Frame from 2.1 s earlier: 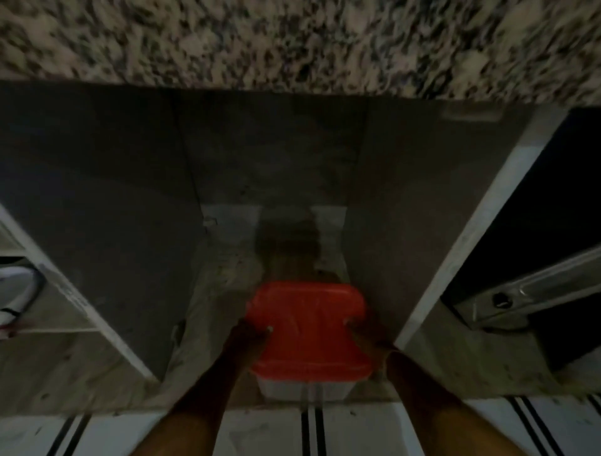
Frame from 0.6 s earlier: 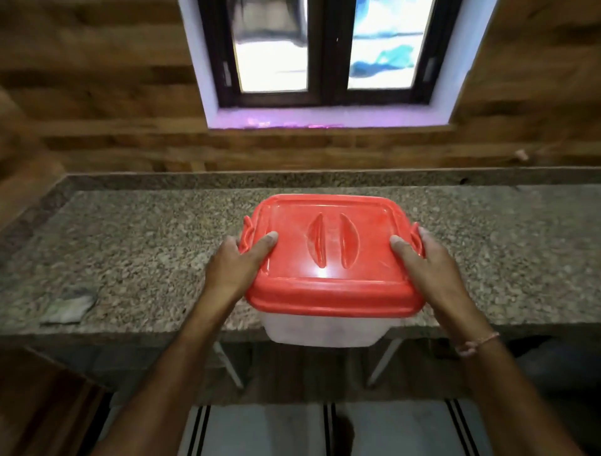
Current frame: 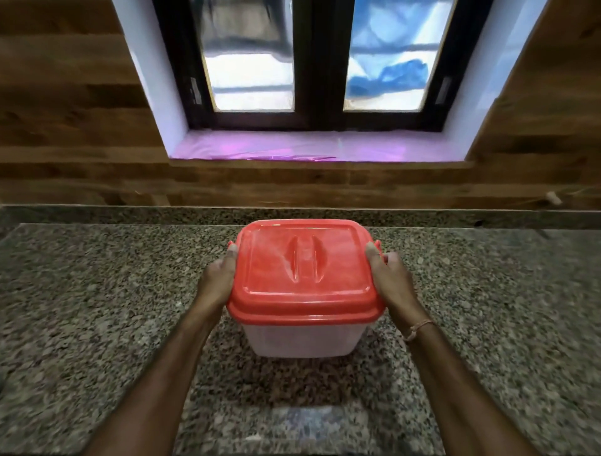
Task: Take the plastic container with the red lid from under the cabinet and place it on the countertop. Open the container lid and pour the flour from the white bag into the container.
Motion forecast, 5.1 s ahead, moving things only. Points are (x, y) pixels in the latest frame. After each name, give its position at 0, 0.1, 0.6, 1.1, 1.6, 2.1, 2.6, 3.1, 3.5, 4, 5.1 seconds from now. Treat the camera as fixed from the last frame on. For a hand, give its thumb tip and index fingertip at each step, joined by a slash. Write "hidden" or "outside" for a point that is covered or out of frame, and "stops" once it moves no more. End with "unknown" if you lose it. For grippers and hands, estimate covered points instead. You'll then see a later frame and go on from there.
translucent plastic container: (304, 327) (302, 322) (258, 289) stops
red plastic lid: (305, 266) (304, 264) (301, 269) (293, 264) (369, 235) (443, 299) (422, 321) (423, 327) stops
left hand: (235, 240)/(250, 271) (231, 241)/(248, 267) (209, 254)/(221, 261) (233, 246)/(218, 236) (311, 206)/(282, 196) (402, 263)/(364, 229) (405, 270)/(372, 233) (370, 261)/(337, 228) (151, 284)/(99, 249) outside outside
right hand: (372, 244)/(371, 264) (375, 242)/(374, 265) (385, 255)/(374, 262) (352, 244)/(356, 242) (421, 231)/(428, 226) (492, 297)/(498, 287) (471, 324)/(484, 314) (435, 270)/(443, 253) (229, 234)/(233, 207) outside outside

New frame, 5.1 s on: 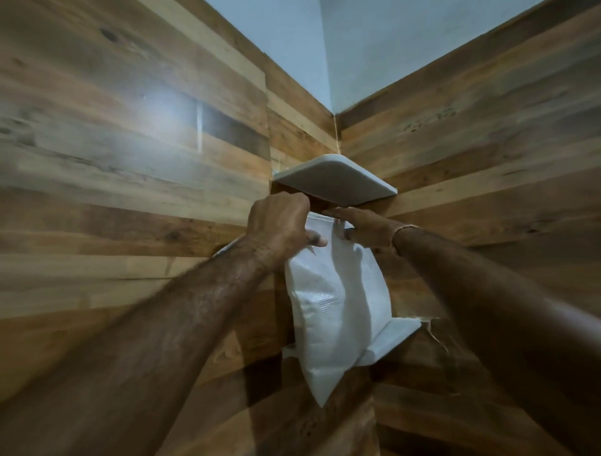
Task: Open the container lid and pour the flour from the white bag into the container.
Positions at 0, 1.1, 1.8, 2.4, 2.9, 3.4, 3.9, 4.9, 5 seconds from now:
right hand: (345, 234)/(328, 215) outside unknown

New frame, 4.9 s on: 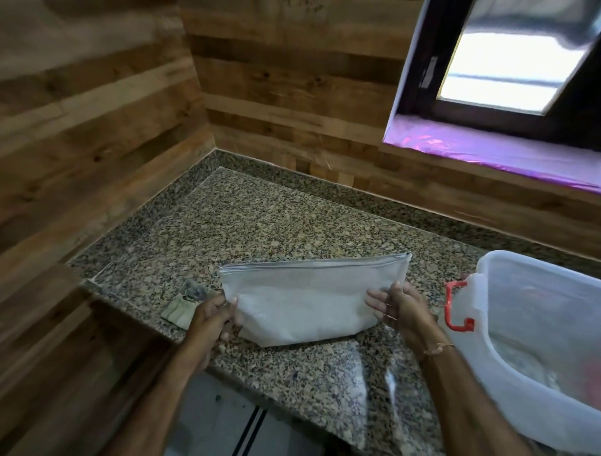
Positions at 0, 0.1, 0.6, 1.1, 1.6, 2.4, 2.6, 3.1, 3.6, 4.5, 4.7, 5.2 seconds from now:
white zip bag: (310, 301) (310, 302) (320, 320) (310, 328) (317, 279) outside outside (596, 311) outside outside outside outside
left hand: (239, 298)/(242, 312) (237, 306)/(243, 309) (262, 304)/(267, 319) (275, 314)/(264, 308) (282, 263)/(278, 258) (552, 291)/(541, 259) (571, 282)/(550, 271) (529, 282)/(500, 240) (550, 296)/(539, 275) (566, 284)/(555, 270) (564, 288)/(548, 277) outside
right hand: (393, 280)/(382, 289) (397, 276)/(379, 288) (375, 311)/(376, 317) (352, 308)/(351, 300) (375, 273)/(373, 268) outside outside outside outside outside outside outside

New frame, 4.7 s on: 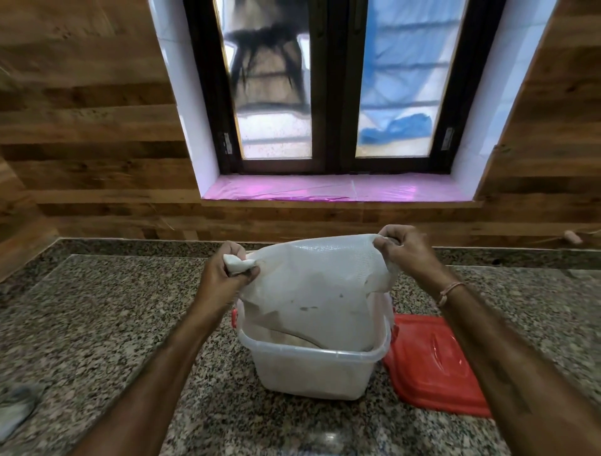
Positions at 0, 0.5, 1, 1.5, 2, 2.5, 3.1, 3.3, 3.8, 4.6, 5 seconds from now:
white zip bag: (315, 290) (322, 292) (317, 282) (321, 288) (327, 277) (333, 284) (325, 282) (322, 285) (323, 293) (317, 283) (312, 287)
left hand: (259, 269)/(245, 266) (321, 248)/(305, 259) (294, 236)/(289, 254) (366, 230)/(360, 222) (357, 216)/(354, 220) (374, 228)/(368, 230) (327, 230)/(322, 242) (329, 236)/(324, 249) (339, 240)/(331, 251) (288, 259)/(275, 254) (271, 259)/(269, 257)
right hand: (373, 239)/(377, 250) (369, 235)/(371, 236) (366, 266)/(367, 271) (357, 270)/(365, 275) (362, 267)/(371, 279) (364, 247)/(370, 229) (375, 241)/(380, 254) (376, 249)/(380, 249) (366, 247)/(374, 252) (324, 244)/(334, 250) (308, 244)/(311, 233)

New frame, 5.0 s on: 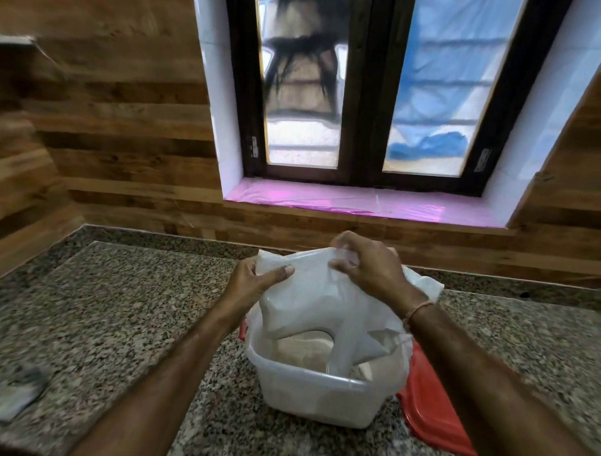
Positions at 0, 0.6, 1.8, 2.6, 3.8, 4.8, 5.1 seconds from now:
white zip bag: (331, 306) (330, 289) (324, 289) (331, 289) (324, 302) (338, 289) (344, 276)
left hand: (290, 271)/(288, 268) (298, 279)/(287, 272) (282, 248)/(274, 253) (270, 251)/(266, 249) (265, 274)/(256, 276) (270, 263)/(269, 260) (274, 299)/(274, 297)
right hand: (330, 259)/(333, 248) (325, 236)/(333, 242) (394, 289)/(443, 257) (411, 273)/(409, 272) (359, 301)/(362, 308) (390, 301)/(389, 296) (398, 283)/(399, 276)

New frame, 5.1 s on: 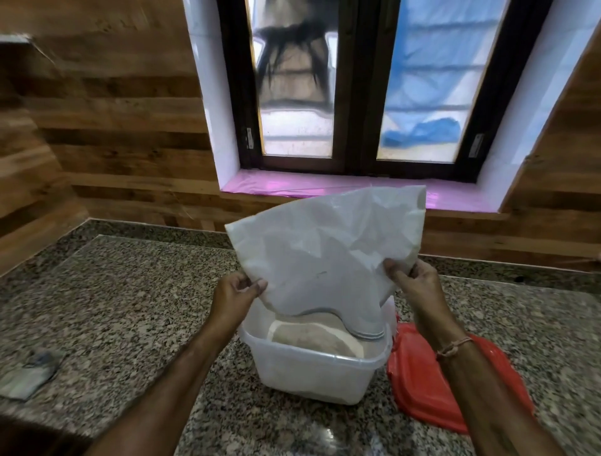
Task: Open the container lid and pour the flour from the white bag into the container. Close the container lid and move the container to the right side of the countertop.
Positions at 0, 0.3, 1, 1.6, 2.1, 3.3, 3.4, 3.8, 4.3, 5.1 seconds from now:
red plastic lid: (456, 378) (456, 378) (456, 378) (456, 378) (456, 378) (456, 378) (446, 377) (422, 370) (489, 321) (323, 296)
white zip bag: (329, 259) (325, 251) (181, 242) (174, 318) (178, 317) (176, 322) stops
left hand: (265, 282)/(266, 280) (253, 256)/(256, 249) (145, 254)/(142, 247) (124, 350)/(121, 328) (126, 344)/(121, 323) (438, 324)/(402, 273) (439, 325)/(403, 275) (439, 326)/(404, 274) (447, 292)/(399, 262) (265, 272)/(249, 266)
right hand: (383, 265)/(383, 258) (381, 273)/(380, 265) (230, 225)/(227, 227) (231, 320)/(235, 318) (230, 322)/(240, 313) (482, 378)/(519, 376) (478, 385)/(519, 380) (458, 368)/(489, 373) (557, 337)/(559, 333) (368, 292)/(384, 283)

